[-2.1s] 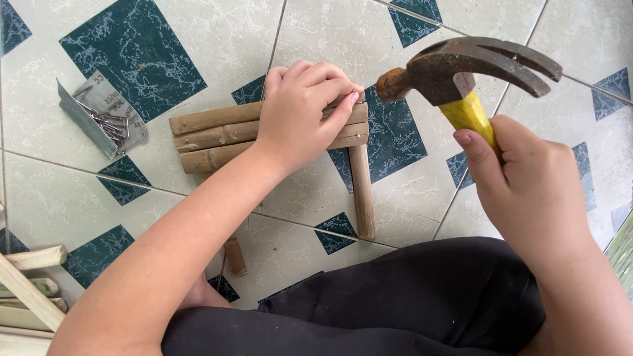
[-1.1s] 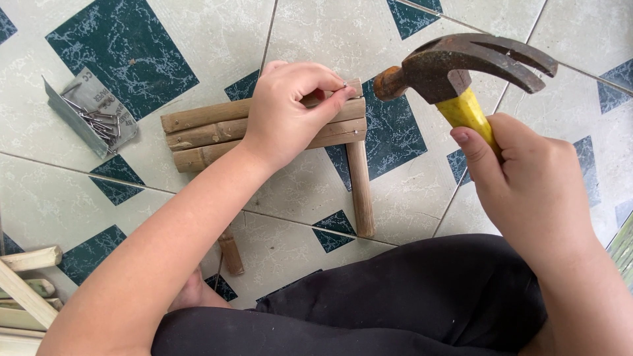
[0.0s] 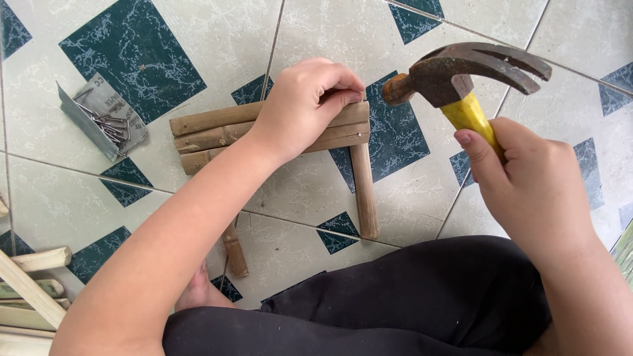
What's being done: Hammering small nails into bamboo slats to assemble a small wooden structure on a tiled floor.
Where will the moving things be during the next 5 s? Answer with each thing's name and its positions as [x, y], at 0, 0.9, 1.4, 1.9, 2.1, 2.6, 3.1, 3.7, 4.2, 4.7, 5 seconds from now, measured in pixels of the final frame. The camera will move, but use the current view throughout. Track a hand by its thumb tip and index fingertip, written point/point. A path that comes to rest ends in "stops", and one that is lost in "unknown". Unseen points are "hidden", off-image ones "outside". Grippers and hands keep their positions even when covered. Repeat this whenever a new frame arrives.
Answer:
claw hammer with yellow handle: [457, 101] [451, 102] [433, 111] [421, 116] [417, 115] [417, 123] [414, 123] [422, 123] [428, 127] [425, 126] [411, 128]
left hand: [353, 94]/[361, 92] [355, 91]/[358, 92] [353, 96]/[355, 93] [346, 96]/[346, 98] [346, 98]/[347, 99] [347, 99]/[345, 99] [345, 100]/[342, 102] [346, 101]/[335, 106] stops
right hand: [465, 133]/[477, 155] [459, 136]/[472, 157] [441, 141]/[458, 145] [433, 142]/[462, 159] [426, 142]/[459, 162] [429, 150]/[455, 145] [425, 148]/[452, 148] [427, 150]/[456, 151] [434, 152]/[460, 155] [432, 146]/[449, 138] [417, 151]/[448, 155]

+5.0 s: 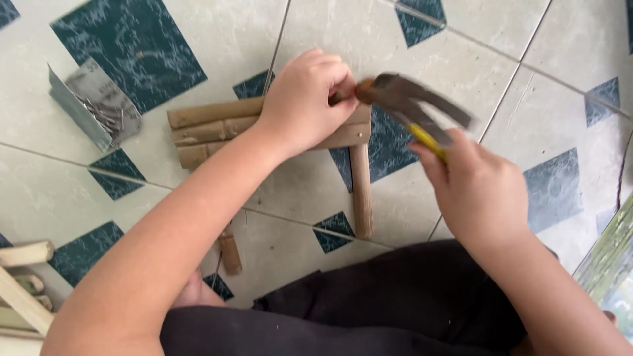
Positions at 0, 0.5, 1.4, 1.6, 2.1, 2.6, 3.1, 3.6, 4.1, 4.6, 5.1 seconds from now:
claw hammer with yellow handle: [413, 124] [412, 122] [437, 124] [425, 121] [425, 121] [429, 124] [422, 128] [425, 128] [417, 126] stops
small metal nail: hidden hidden [362, 98] [364, 101] [364, 101] [363, 102] [355, 103] [356, 104] [354, 105] stops
left hand: [354, 94]/[340, 104] [353, 96]/[339, 106] [356, 94]/[342, 105] [355, 99]/[342, 107] [355, 97]/[344, 106] [355, 99]/[343, 108] [348, 101]/[335, 110] [350, 102]/[338, 109] [351, 101]/[337, 110] [340, 97]/[339, 104] [323, 79]/[332, 93]
right hand: [419, 147]/[449, 152] [419, 147]/[449, 155] [442, 152]/[466, 159] [432, 149]/[455, 137] [434, 150]/[450, 137] [435, 153]/[454, 144] [426, 155]/[450, 144] [431, 157]/[454, 138] [424, 157]/[454, 165] [425, 154]/[452, 151] [424, 153]/[455, 172]

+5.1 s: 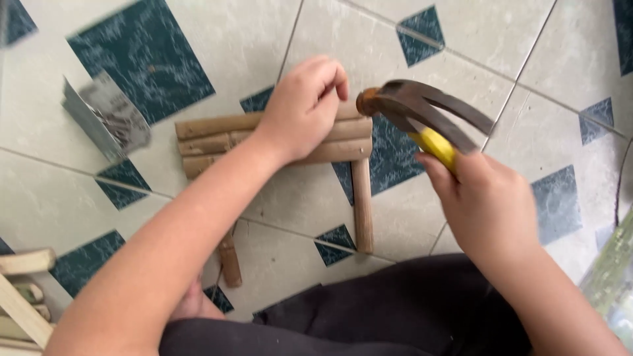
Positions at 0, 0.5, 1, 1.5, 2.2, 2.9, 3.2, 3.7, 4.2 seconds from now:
claw hammer with yellow handle: [421, 132] [425, 114] [429, 115] [437, 105] [421, 108] [409, 122] [413, 101] [449, 79] [405, 114]
left hand: [330, 88]/[338, 101] [327, 95]/[335, 85] [321, 100]/[330, 95] [313, 93]/[323, 102] [310, 93]/[320, 102] [319, 108]/[316, 100] [316, 106]/[317, 96] [310, 109]/[314, 103] [309, 103]/[305, 86]
right hand: [426, 160]/[457, 179] [430, 150]/[450, 154] [433, 148]/[457, 169] [441, 137]/[457, 168] [427, 139]/[456, 166] [422, 149]/[446, 163] [421, 136]/[439, 158] [452, 116]/[468, 146] [418, 144]/[442, 162]

